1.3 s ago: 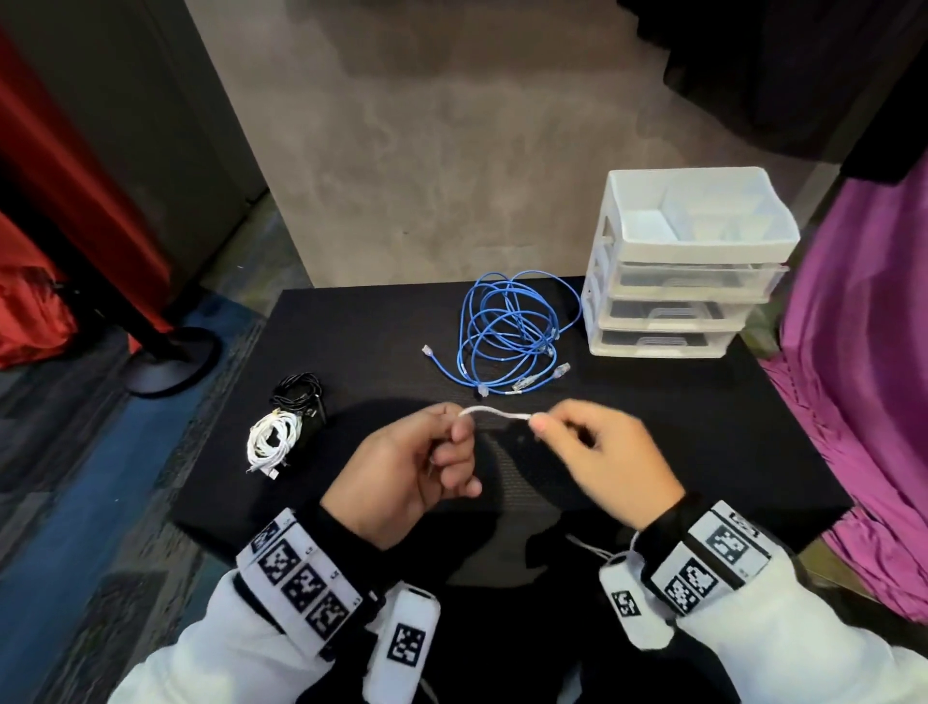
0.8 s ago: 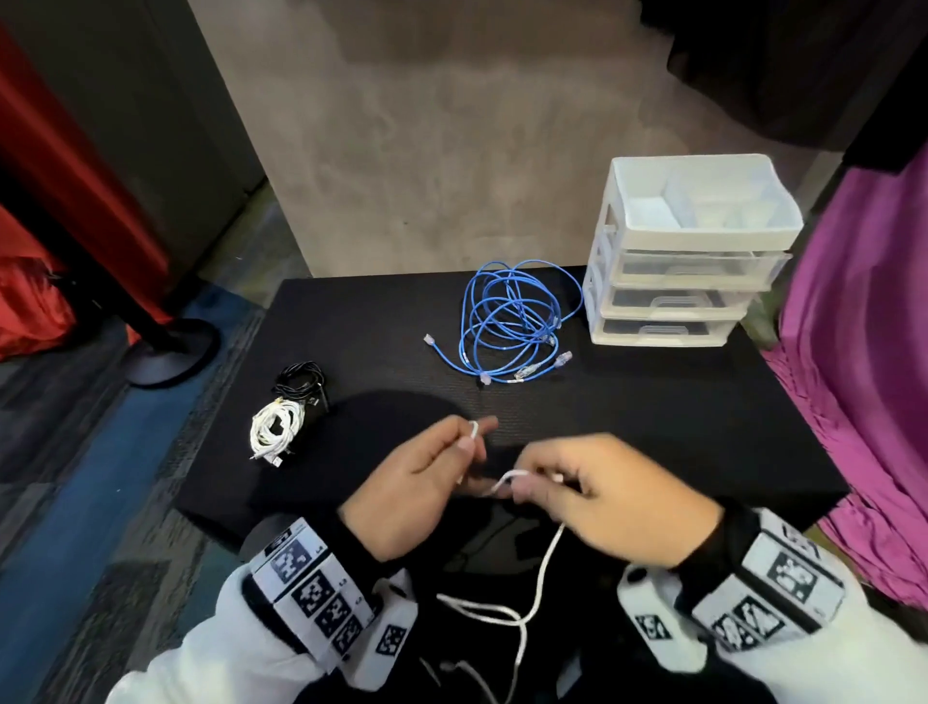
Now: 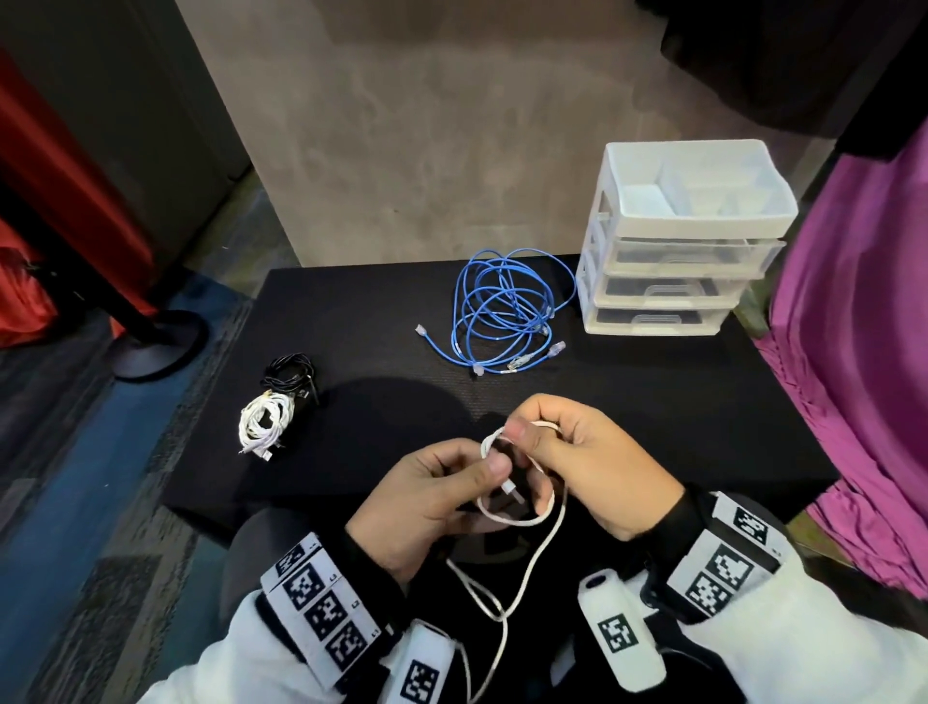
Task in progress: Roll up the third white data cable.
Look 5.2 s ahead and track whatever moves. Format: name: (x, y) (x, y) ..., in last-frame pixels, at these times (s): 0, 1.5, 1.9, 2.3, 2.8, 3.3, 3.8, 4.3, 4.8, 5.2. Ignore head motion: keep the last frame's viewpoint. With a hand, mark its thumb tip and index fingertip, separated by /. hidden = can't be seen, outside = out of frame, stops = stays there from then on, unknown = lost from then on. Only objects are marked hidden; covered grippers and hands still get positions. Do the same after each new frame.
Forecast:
white data cable: (516, 479) (445, 459) (434, 472) (523, 502) (452, 453) (453, 487) (466, 458) (449, 440) (509, 519) (493, 497)
left hand: (513, 467)/(504, 479) (408, 413)/(423, 441) (421, 431)/(442, 449) (499, 492)/(501, 538) (425, 416)/(474, 423) (454, 453)/(461, 455) (450, 421)/(500, 433) (463, 451)/(468, 415) (500, 485)/(502, 523) (492, 469)/(527, 496)
right hand: (506, 426)/(513, 443) (500, 460)/(483, 478) (464, 547)/(482, 564) (497, 521)/(522, 508) (498, 463)/(481, 476) (491, 519)/(490, 538) (496, 474)/(493, 501) (489, 544)/(476, 554) (517, 456)/(507, 455) (512, 486)/(490, 459)

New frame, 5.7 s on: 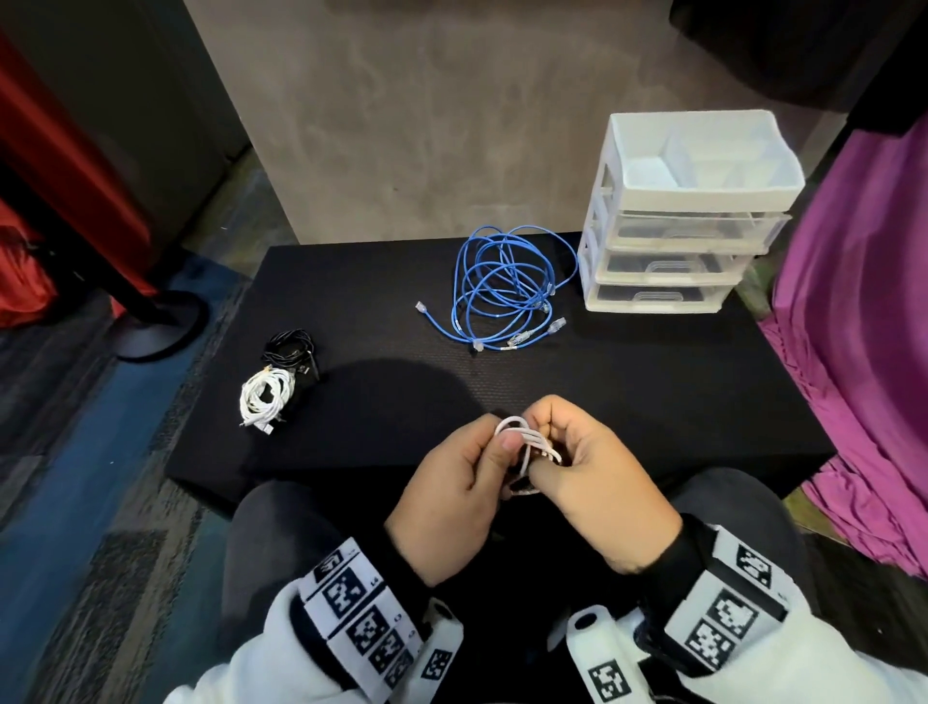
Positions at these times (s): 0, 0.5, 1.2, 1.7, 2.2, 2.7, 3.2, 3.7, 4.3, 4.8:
white data cable: (525, 450) (523, 457) (517, 462) (514, 467) (515, 458) (517, 448) (515, 449) (504, 450) (407, 440) (230, 387)
left hand: (517, 434)/(521, 465) (503, 417)/(501, 459) (502, 437)/(475, 446) (496, 436)/(486, 474) (501, 433)/(498, 463) (499, 424)/(498, 437) (495, 418)/(494, 436) (481, 419)/(490, 447) (375, 424)/(385, 433) (211, 381)/(219, 388)
right hand: (522, 458)/(528, 450) (532, 424)/(519, 416) (557, 451)/(535, 434) (563, 418)/(565, 410) (527, 439)/(533, 421) (540, 423)/(534, 420) (526, 452)/(513, 422) (521, 443)/(510, 399) (452, 429)/(446, 418) (468, 438)/(465, 443)

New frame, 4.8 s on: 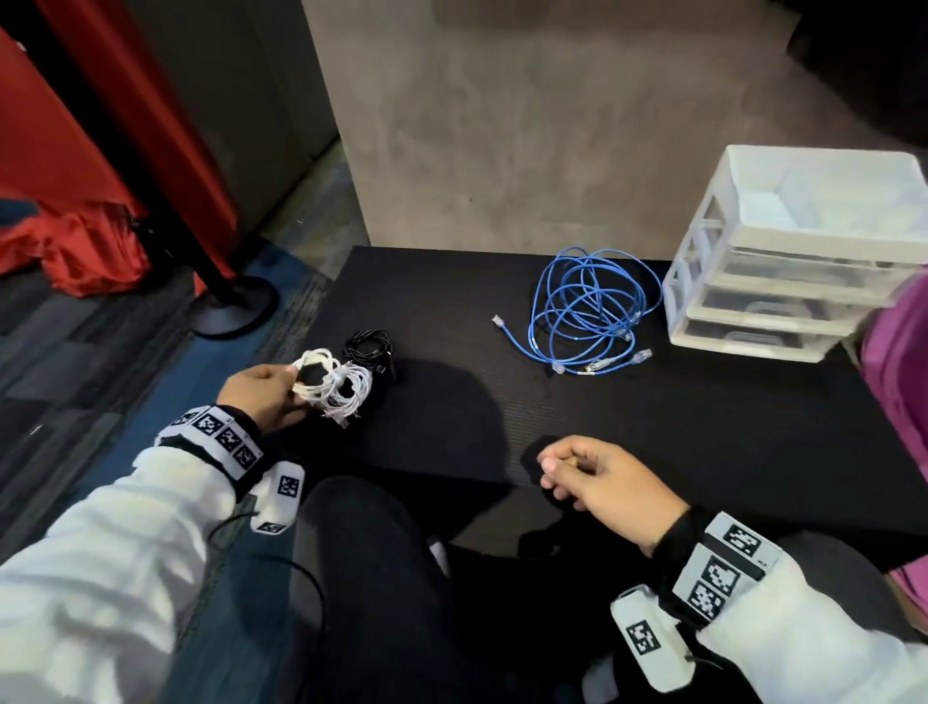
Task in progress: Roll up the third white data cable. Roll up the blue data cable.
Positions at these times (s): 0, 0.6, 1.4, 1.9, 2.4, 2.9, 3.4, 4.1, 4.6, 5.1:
white data cable: (315, 377) (311, 398) stops
blue data cable: (584, 312) (585, 316) (596, 336) (646, 334) (669, 392) (641, 416) (635, 393) (622, 410) (625, 451) (587, 448)
left hand: (298, 369)/(304, 377) (296, 350)/(276, 330) (578, 344)/(556, 309) (620, 331)/(618, 339) (549, 349)/(551, 378) (508, 326)/(523, 338) (551, 360)/(561, 362) (552, 376)/(551, 400) (603, 395)/(609, 373) (557, 388)/(558, 426)
right hand: (547, 462)/(543, 466) (614, 362)/(623, 369) (629, 328)/(639, 342) (698, 316)/(690, 318) (740, 370)/(791, 336) (649, 436)/(650, 434) (652, 401)/(662, 353) (654, 407)/(638, 380) (625, 426)/(606, 414) (640, 452)/(625, 447)

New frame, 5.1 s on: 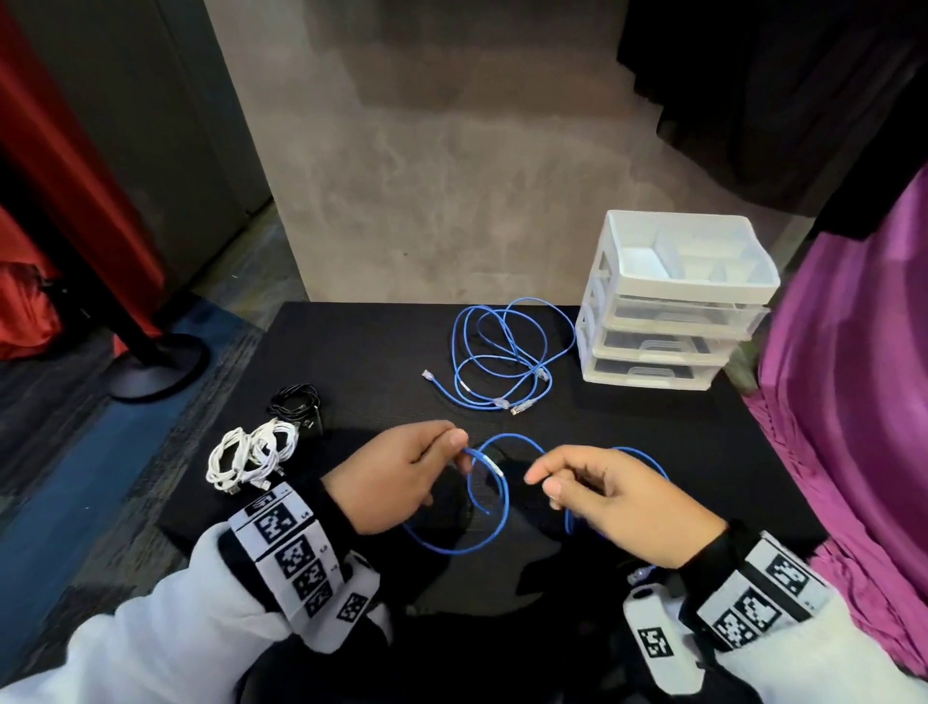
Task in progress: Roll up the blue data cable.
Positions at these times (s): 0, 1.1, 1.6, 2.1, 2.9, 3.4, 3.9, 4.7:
blue data cable: (496, 486) (503, 459) (520, 474) (511, 462) (500, 471) (495, 479) (500, 486) (472, 464)
left hand: (463, 431)/(466, 467) (434, 428)/(460, 461) (452, 434)/(473, 429) (437, 408)/(450, 440) (442, 436)/(456, 457) (454, 447)/(467, 467) (459, 444)/(486, 459) (421, 451)/(439, 469)
right hand: (542, 485)/(528, 482) (520, 467)/(506, 484) (516, 484)/(502, 501) (516, 511)/(524, 505) (507, 481)/(509, 490) (513, 477)/(493, 492) (516, 492)/(504, 481) (514, 468)/(509, 482)

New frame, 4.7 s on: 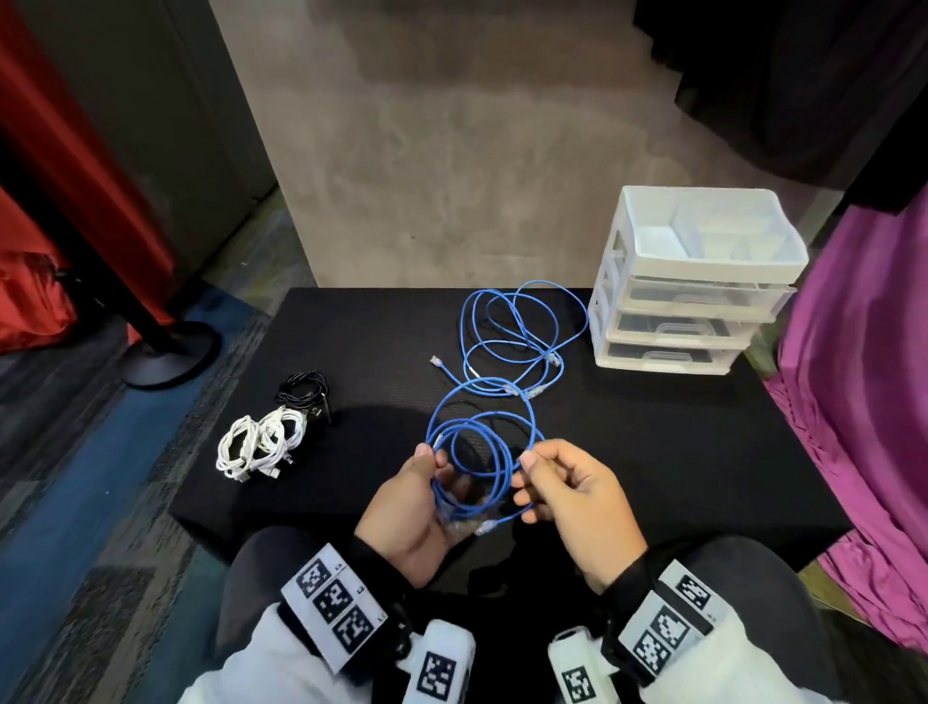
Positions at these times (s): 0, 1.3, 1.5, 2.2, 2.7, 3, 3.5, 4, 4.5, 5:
blue data cable: (481, 453) (481, 496) (492, 488) (438, 464) (439, 435) (451, 438) (503, 461) (498, 467) (501, 455) (373, 422)
left hand: (429, 440)/(447, 459) (444, 442)/(441, 474) (456, 429)/(467, 463) (390, 417)/(401, 453) (368, 400)/(384, 436) (392, 406)/(412, 440) (459, 423)/(472, 457) (453, 426)/(460, 459) (465, 424)/(468, 454) (324, 377)/(338, 401)
right hand: (524, 458)/(520, 472) (504, 455)/(495, 454) (500, 455)/(497, 469) (566, 435)/(574, 458) (567, 404)/(556, 420) (537, 418)/(525, 432) (518, 424)/(498, 413) (525, 411)/(490, 429) (486, 460)/(471, 426) (619, 423)/(619, 477)

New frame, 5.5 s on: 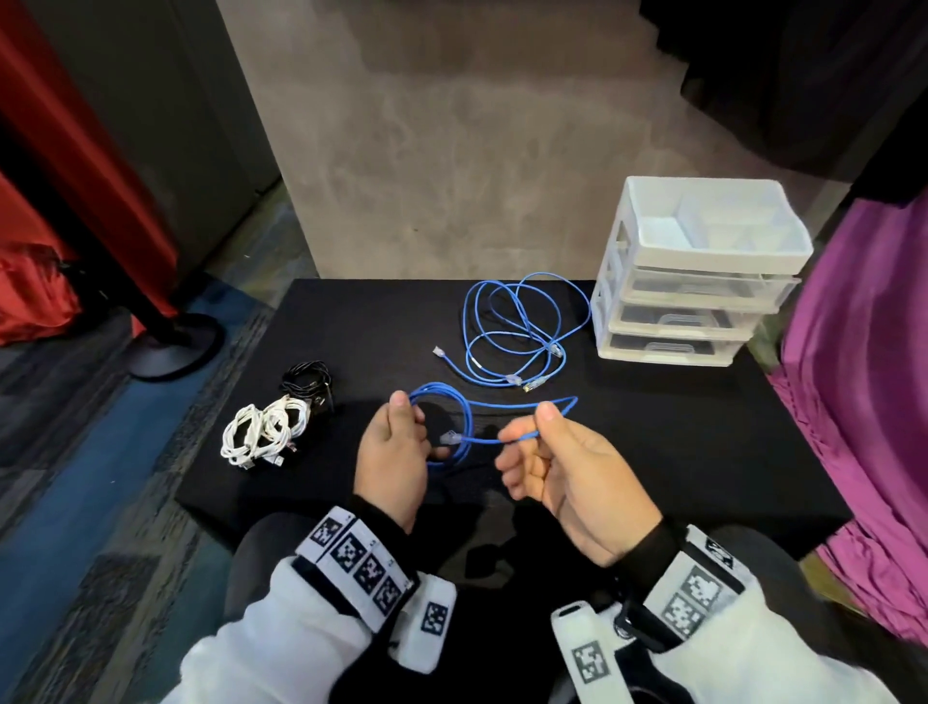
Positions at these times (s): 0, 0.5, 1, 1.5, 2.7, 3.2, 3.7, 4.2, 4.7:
blue data cable: (447, 424) (474, 418) (454, 430) (515, 480) (493, 472) (435, 435) (469, 431) (483, 434) (474, 449)
left hand: (396, 393)/(423, 417) (410, 394)/(436, 411) (387, 380)/(407, 403) (472, 402)/(486, 445) (454, 424)/(485, 430) (390, 384)/(416, 380) (419, 399)/(447, 402) (430, 401)/(461, 402) (427, 402)/(448, 417)
right hand: (539, 407)/(500, 437) (482, 457)/(460, 433) (522, 489)/(505, 495) (532, 437)/(536, 439) (511, 473)/(508, 453) (524, 462)/(520, 472) (502, 454)/(500, 445) (485, 467)/(493, 445) (475, 480)/(479, 468)

